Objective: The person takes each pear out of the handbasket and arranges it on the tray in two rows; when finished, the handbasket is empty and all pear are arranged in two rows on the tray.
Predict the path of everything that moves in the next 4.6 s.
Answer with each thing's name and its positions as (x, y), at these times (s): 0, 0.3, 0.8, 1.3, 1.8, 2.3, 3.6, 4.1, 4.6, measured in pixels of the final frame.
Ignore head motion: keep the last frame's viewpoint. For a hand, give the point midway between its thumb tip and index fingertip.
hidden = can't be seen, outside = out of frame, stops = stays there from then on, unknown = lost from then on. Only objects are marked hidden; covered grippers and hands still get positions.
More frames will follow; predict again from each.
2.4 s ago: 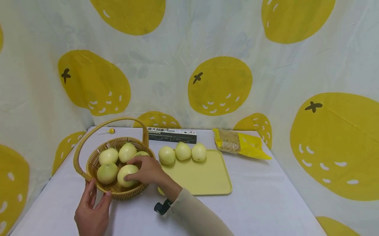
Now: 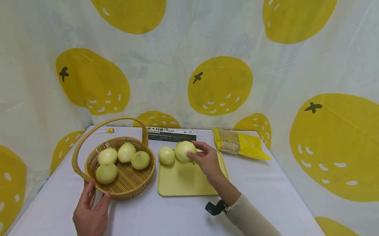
pale yellow pear: (185, 151) (196, 151) (210, 149) (216, 151) (215, 153) stops
right hand: (192, 148) (202, 148) (217, 146) (223, 147) (220, 151) (221, 152) (203, 148) (187, 150) (171, 152)

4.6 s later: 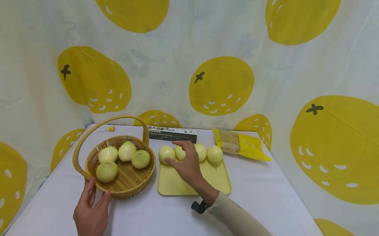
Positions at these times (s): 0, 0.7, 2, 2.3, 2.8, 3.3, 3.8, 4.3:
pale yellow pear: (140, 159) (140, 159) (139, 160) (139, 160) (137, 165) (136, 161) (140, 159) (155, 161)
right hand: (171, 152) (155, 153) (136, 160) (137, 161) (136, 165) (136, 161) (140, 159) (157, 159)

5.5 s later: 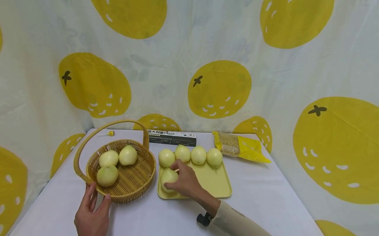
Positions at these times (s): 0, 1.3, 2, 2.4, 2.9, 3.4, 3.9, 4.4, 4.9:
right hand: (170, 178) (171, 175) (174, 174) (173, 167) (162, 163) (142, 167) (123, 170) (111, 170) (106, 168)

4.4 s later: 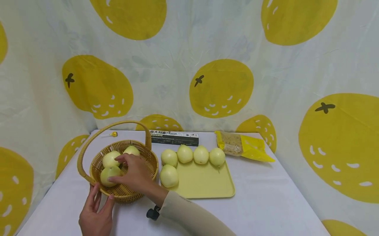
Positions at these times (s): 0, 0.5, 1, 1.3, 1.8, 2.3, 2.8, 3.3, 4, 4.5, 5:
pale yellow pear: (111, 176) (111, 176) (110, 177) (111, 179) (110, 177) (108, 169) (120, 165) (138, 163) (163, 161) (183, 162) (190, 170)
right hand: (114, 170) (109, 169) (108, 177) (110, 179) (109, 177) (107, 169) (120, 163) (140, 161) (166, 159) (188, 160) (195, 168)

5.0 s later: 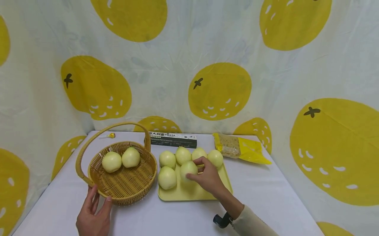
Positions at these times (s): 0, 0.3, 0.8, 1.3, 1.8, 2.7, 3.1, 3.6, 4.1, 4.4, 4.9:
right hand: (193, 169) (192, 173) (191, 174) (190, 175) (191, 175) (193, 173) (191, 164) (181, 158) (162, 156) (150, 155) (136, 156)

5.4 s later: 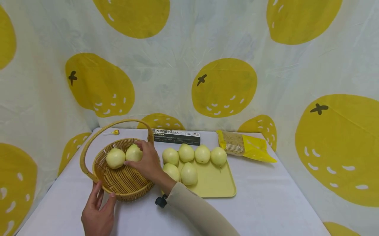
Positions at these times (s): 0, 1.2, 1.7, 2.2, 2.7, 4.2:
pale yellow pear: (134, 154) (131, 164) (130, 167) (128, 162) (129, 159) (171, 157)
right hand: (132, 152) (131, 162) (129, 167) (126, 161) (128, 157) (172, 155)

